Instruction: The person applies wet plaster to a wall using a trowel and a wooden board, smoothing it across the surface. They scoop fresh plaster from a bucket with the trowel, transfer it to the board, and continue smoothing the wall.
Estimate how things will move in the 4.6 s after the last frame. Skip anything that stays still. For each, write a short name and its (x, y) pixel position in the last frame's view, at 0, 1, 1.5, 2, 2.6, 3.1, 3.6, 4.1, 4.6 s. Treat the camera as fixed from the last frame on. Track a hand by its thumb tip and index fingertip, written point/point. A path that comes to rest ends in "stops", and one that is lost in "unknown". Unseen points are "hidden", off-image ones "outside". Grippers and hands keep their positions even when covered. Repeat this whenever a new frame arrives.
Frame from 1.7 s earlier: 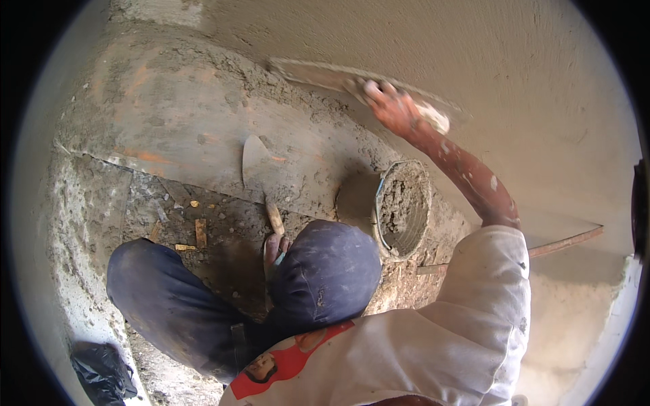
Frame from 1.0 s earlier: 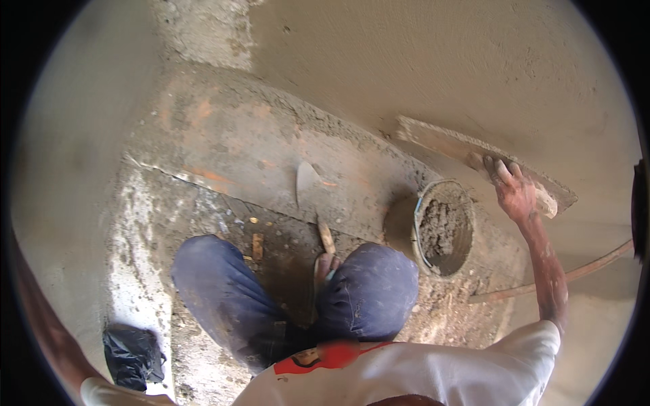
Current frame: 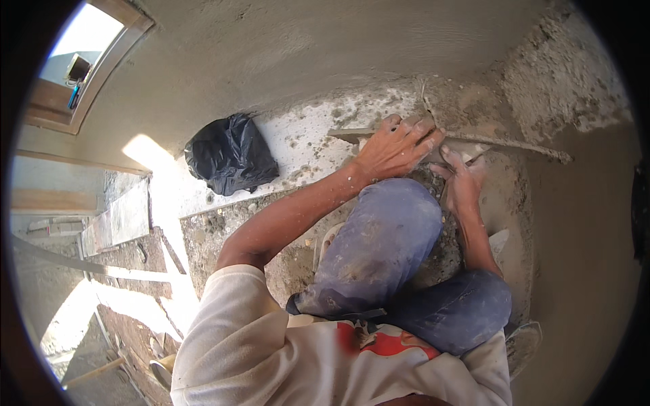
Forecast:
long wooden plastering float: (452, 143) (386, 156) (275, 149) (357, 124) stops
pointed steel trowel with wooden handle: (498, 244) (498, 244) (495, 242) (488, 244) (524, 201) (544, 245) (487, 257) (528, 231) (540, 256)
left hand: (423, 157)/(441, 131) (349, 166)/(341, 147) (250, 158)/(243, 164) (352, 106)/(353, 83) (479, 234)/(499, 215) (442, 193)/(448, 182) (450, 207)/(455, 192) (444, 196)/(449, 183) (444, 206)/(448, 194)
right hand: (447, 149)/(460, 147) (387, 159)/(395, 161) (457, 248)/(474, 251) (471, 268)/(477, 275) (518, 226)/(522, 228) (529, 273)/(531, 279) (475, 289)/(475, 292) (522, 249)/(525, 257) (520, 284)/(523, 290)

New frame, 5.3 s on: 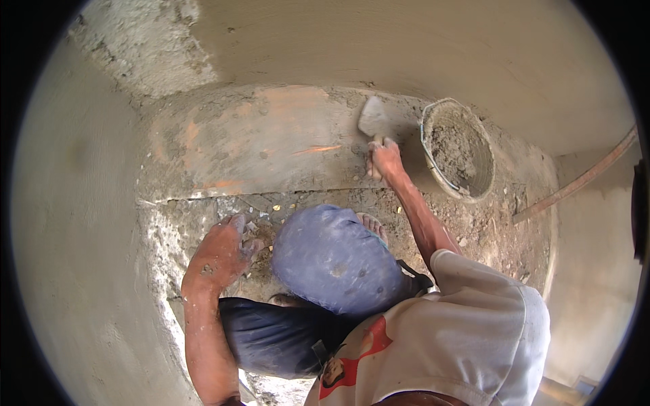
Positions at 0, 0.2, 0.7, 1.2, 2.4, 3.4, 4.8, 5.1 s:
pointed steel trowel with wooden handle: (375, 122) (355, 115) (255, 96) (218, 106) (234, 98) (487, 267) outside outside
left hand: (258, 244)/(247, 226) (253, 246)/(240, 231) (244, 247)/(229, 237) (246, 234)/(232, 220) (241, 226)/(230, 217) (364, 397)/(334, 353) (468, 381)/(469, 376) (459, 369)/(459, 370)
right hand: (368, 144)/(368, 148) (349, 136)/(352, 141) (272, 128)/(281, 119) (239, 112)/(248, 104) (254, 100)/(262, 91) (506, 304)/(493, 304) outside outside

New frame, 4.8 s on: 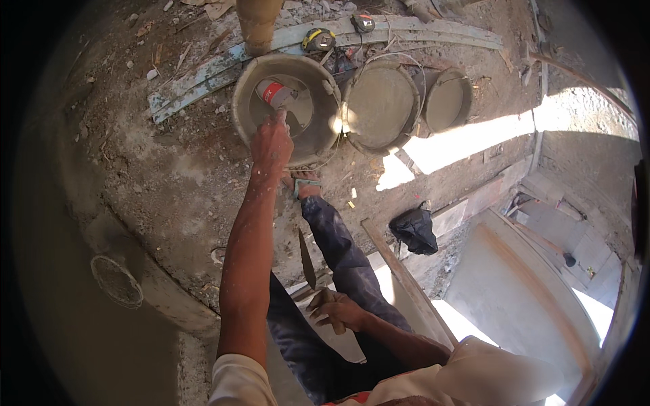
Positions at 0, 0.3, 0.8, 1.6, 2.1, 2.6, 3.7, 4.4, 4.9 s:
pointed steel trowel with wooden handle: (308, 266) (311, 263) (310, 258) (301, 269) (301, 269) (313, 261) (251, 258) (90, 248) (116, 298)
plaster bucket with wire handle: (118, 276) (118, 276) (118, 276) (118, 276) (118, 276) (118, 276) (118, 276) (134, 317) (212, 342)
cut plastic bottle scoop with red label: (274, 94) (281, 89) (296, 109) (137, 273) (126, 253) (294, 132) hidden hidden hidden
left hand: (283, 129)/(280, 116) (282, 105)/(290, 94) (300, 128)/(303, 123) (136, 285)/(139, 283) (126, 269)/(129, 266) (291, 204)/(270, 182) (141, 304)/(151, 294) (131, 339)/(137, 334) (200, 357)/(205, 350)
right hand: (320, 309)/(313, 305) (319, 307)/(312, 304) (314, 304)/(309, 301) (309, 306)/(306, 298) (310, 306)/(309, 299) (315, 296)/(314, 289) (273, 284)/(268, 266) (93, 263)/(89, 251) (114, 305)/(109, 296)

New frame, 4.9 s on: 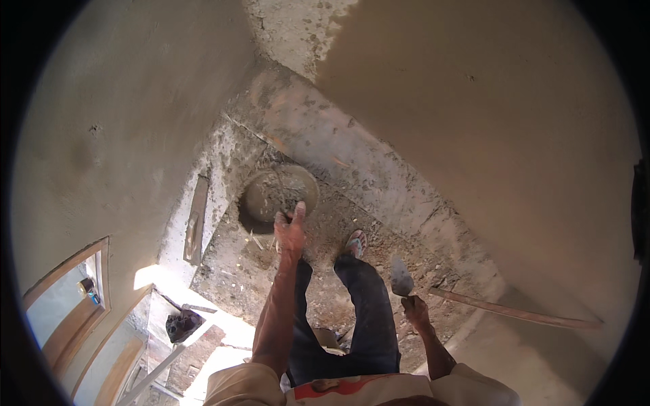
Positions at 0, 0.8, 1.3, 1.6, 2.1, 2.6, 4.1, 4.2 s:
pointed steel trowel with wooden handle: (402, 279) (256, 180) (262, 168) (265, 193) (269, 170) (285, 182) (277, 191) (275, 189)
plaster bucket with wire handle: (279, 198) (251, 198) (266, 187) (266, 189) (266, 188) (268, 191) (264, 186) (263, 187)
left hand: (300, 205)/(294, 217) (207, 219)/(217, 215) (234, 190)/(230, 185) (232, 189)/(228, 183) (230, 190)/(229, 183) (231, 193)/(231, 185) (226, 193)/(229, 188) (225, 194)/(228, 189)
right hand: (402, 299)/(404, 303) (282, 184)/(283, 176) (281, 173)/(280, 169) (279, 193)/(280, 188) (283, 171)/(282, 167) (297, 187)/(300, 182) (292, 193)/(292, 190) (293, 192)/(292, 188)

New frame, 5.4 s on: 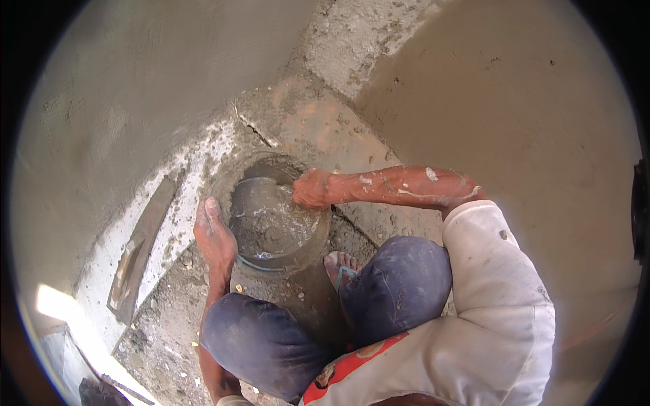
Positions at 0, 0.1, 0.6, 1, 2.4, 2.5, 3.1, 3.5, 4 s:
pointed steel trowel with wooden handle: (272, 189) (265, 197) (270, 215) (278, 186) (265, 233) (265, 229) (361, 82) (335, 127) (274, 228)
plaster bucket with wire handle: (273, 214) (266, 218) (261, 216) (264, 216) (253, 217) (255, 217) (251, 226) (264, 210) (273, 215)
left hand: (210, 201)/(214, 201) (202, 204)/(205, 203) (203, 202)/(209, 205) (208, 201)/(206, 200) (182, 214)/(191, 218) (181, 225)/(190, 227) (165, 238)/(176, 230) (195, 209)/(203, 221) (221, 203)/(218, 204)
right hand: (309, 201)/(312, 197) (308, 216)/(309, 211) (274, 245)/(279, 252) (311, 198)/(312, 191) (302, 242)/(304, 232) (300, 237)/(302, 226) (355, 94)/(352, 102) (361, 162)/(360, 158) (302, 236)/(297, 226)

